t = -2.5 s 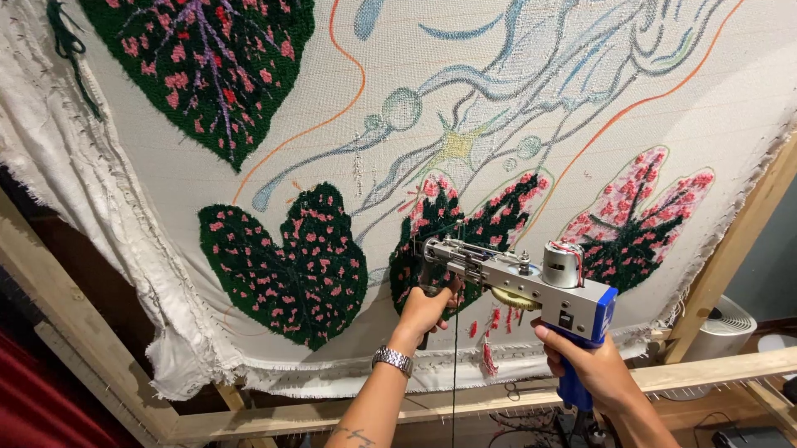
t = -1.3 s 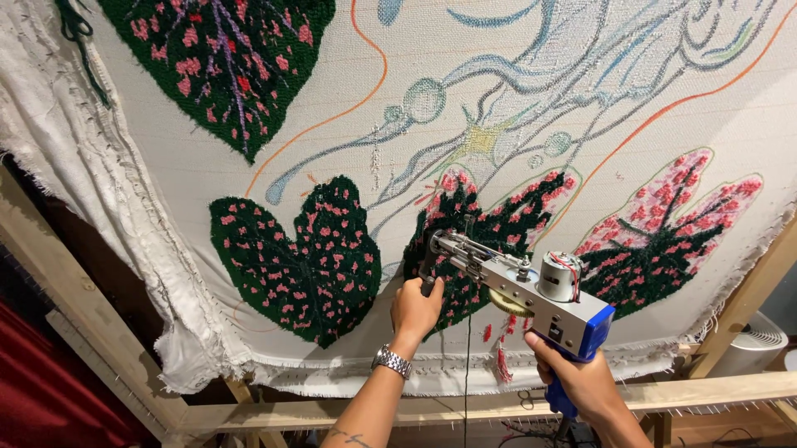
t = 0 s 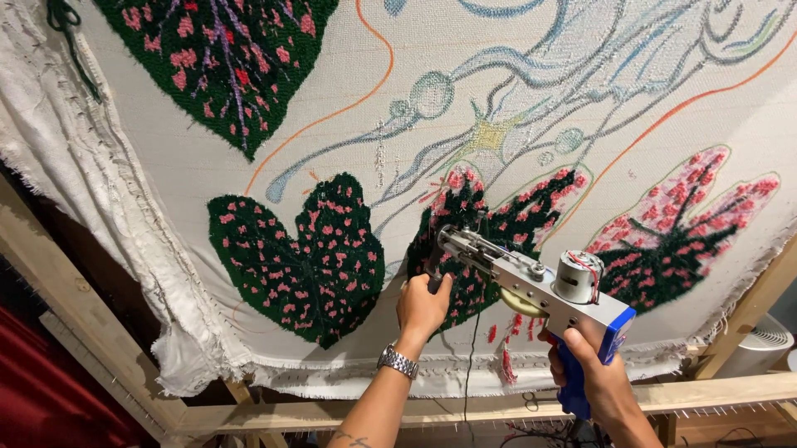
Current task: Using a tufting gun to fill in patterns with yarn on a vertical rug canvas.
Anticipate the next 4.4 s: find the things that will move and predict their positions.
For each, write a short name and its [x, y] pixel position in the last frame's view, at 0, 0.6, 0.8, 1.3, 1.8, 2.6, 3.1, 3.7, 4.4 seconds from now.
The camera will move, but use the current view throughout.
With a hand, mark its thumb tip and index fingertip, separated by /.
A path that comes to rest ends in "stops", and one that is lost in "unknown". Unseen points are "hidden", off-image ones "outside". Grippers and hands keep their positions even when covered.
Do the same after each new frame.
silver tufting gun with blue handle: [550, 299] [555, 296] [557, 294] [548, 294] [556, 286] [591, 293] [637, 305] [658, 303] [648, 302]
left hand: [450, 274]/[438, 297] [450, 269]/[439, 288] [451, 268]/[439, 284] [449, 267]/[440, 286] [452, 263]/[439, 283] [482, 281]/[480, 277] [514, 303]/[527, 301] [520, 318]/[526, 318] [514, 312]/[530, 315]
right hand: [569, 330]/[549, 332] [574, 329]/[548, 328] [576, 325]/[552, 322] [566, 335]/[558, 335] [575, 323]/[555, 324] [640, 336]/[598, 327] [702, 351]/[638, 345] [752, 354]/[651, 345] [698, 349]/[665, 346]

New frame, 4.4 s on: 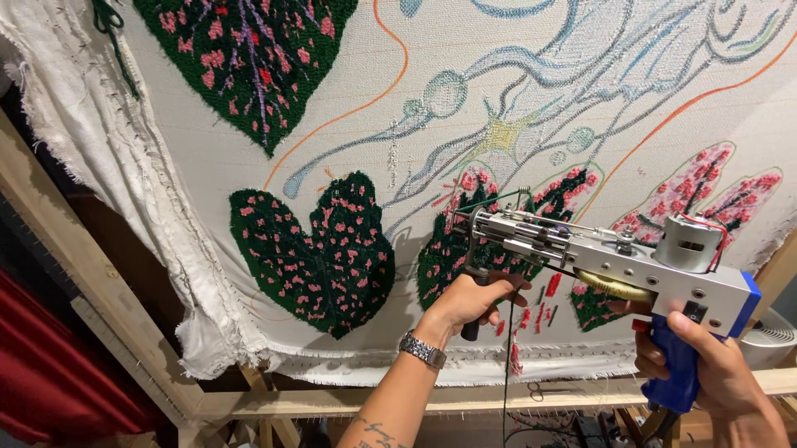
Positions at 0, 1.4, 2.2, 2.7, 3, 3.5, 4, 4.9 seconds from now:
silver tufting gun with blue handle: [633, 274] [592, 276] [578, 274] [579, 270] [563, 261] [556, 261] [558, 255] [616, 274]
left hand: [511, 284]/[526, 287] [507, 293]/[496, 298] [500, 279]/[491, 285] [502, 277]/[494, 282] [491, 264]/[479, 273] [484, 256]/[473, 266] [484, 247]/[478, 254] [513, 269]/[523, 271]
right hand: [677, 316]/[649, 317] [610, 311]/[605, 321] [587, 310]/[572, 311] [591, 306]/[585, 315] [564, 294]/[560, 297] [552, 291]/[549, 300] [557, 287]/[560, 293] [643, 319]/[620, 319]

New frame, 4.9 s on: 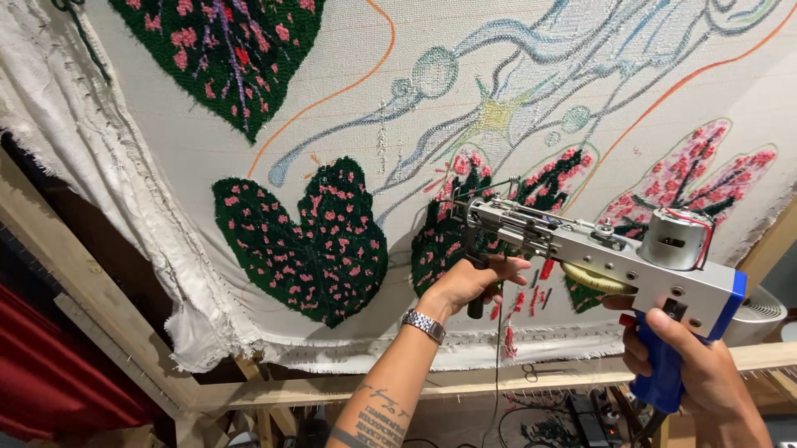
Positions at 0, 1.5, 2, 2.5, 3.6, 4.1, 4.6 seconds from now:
silver tufting gun with blue handle: [625, 268] [619, 273] [613, 270] [586, 256] [572, 245] [573, 238] [622, 259]
left hand: [515, 264]/[526, 265] [516, 277]/[517, 281] [516, 277]/[516, 280] [505, 259]/[503, 264] [483, 244]/[485, 244] [491, 235]/[489, 233] [521, 262]/[525, 250]
right hand: [654, 315]/[629, 315] [648, 313]/[618, 316] [642, 309]/[623, 316] [599, 293]/[580, 299] [582, 282]/[567, 290] [586, 276]/[572, 277] [657, 302]/[643, 302]

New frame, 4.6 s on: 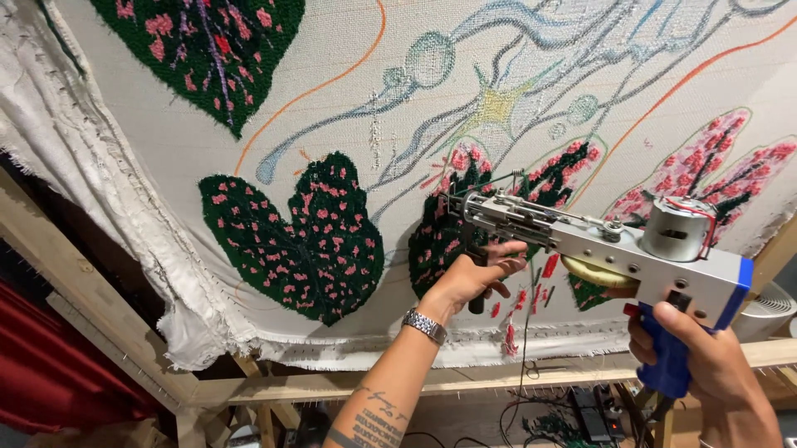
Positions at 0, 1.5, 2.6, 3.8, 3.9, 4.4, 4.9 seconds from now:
silver tufting gun with blue handle: [628, 261] [676, 270] [684, 283] [669, 274] [660, 271] [648, 271] [657, 269]
left hand: [520, 264]/[524, 251] [523, 281]/[529, 282] [454, 213]/[448, 194] [495, 271]/[503, 246] [510, 272]/[510, 248] [510, 281]/[525, 268] [518, 280]/[534, 278]
right hand: [665, 308]/[649, 306] [743, 329]/[668, 300] [735, 339]/[701, 315] [730, 329]/[652, 306] [725, 328]/[669, 286] [708, 321]/[654, 318] [723, 324]/[651, 310]

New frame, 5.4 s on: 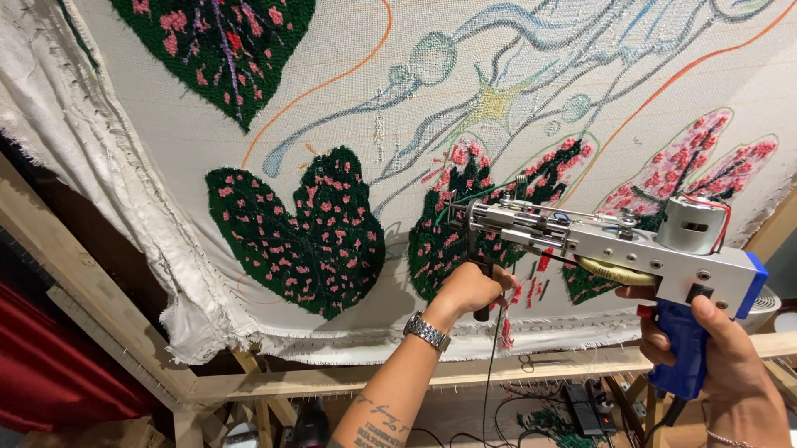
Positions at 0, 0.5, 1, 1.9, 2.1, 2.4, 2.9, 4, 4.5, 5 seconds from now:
silver tufting gun with blue handle: [639, 256] [624, 254] [612, 247] [596, 240] [590, 239] [567, 236] [560, 241] [567, 231] [615, 245] [636, 254]
left hand: [510, 280]/[518, 284] [500, 288]/[504, 288] [508, 264]/[513, 268] [507, 263]/[503, 264] [502, 261]/[503, 261] [482, 255]/[487, 256] [479, 243]/[475, 240] [482, 229]/[474, 227] [511, 245]/[509, 236] [520, 261]/[529, 256]
right hand: [705, 301]/[656, 283] [677, 296]/[639, 288] [660, 287]/[618, 300] [640, 277]/[613, 280] [628, 273]/[595, 279] [587, 269]/[571, 280] [571, 277]/[561, 275] [585, 267]/[563, 270] [663, 290]/[635, 283] [697, 303]/[655, 280]

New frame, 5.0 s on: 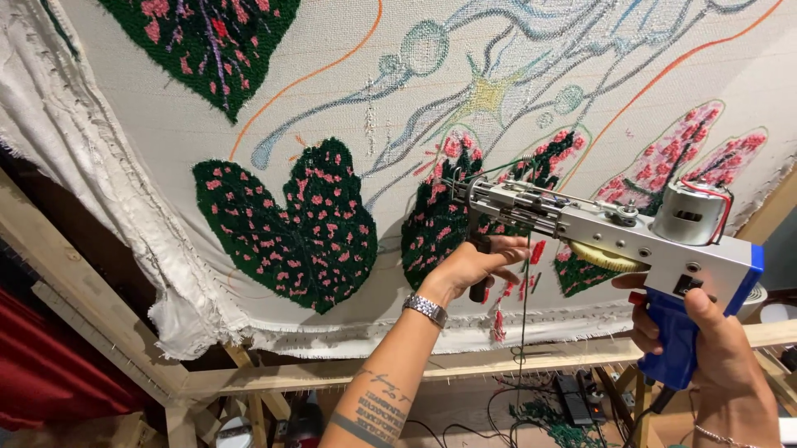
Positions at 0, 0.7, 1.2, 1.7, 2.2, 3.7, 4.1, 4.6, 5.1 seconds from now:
silver tufting gun with blue handle: [633, 244] [653, 250] [654, 262] [654, 262] [650, 264] [654, 265] [651, 265] [655, 265] [660, 267]
left hand: [517, 252]/[525, 247] [422, 205]/[420, 199] [434, 200]/[421, 192] [407, 204]/[406, 201] [428, 198]/[421, 197] [431, 202]/[427, 199] [430, 220]/[425, 220] [439, 201]/[431, 200] [423, 189]/[424, 188]
right hand: [693, 292]/[651, 270] [749, 309]/[661, 278] [744, 320]/[639, 305] [743, 319]/[639, 307] [742, 323]/[634, 307] [746, 326]/[654, 304] [745, 326]/[642, 310] [750, 330]/[643, 310] [754, 331]/[648, 311]

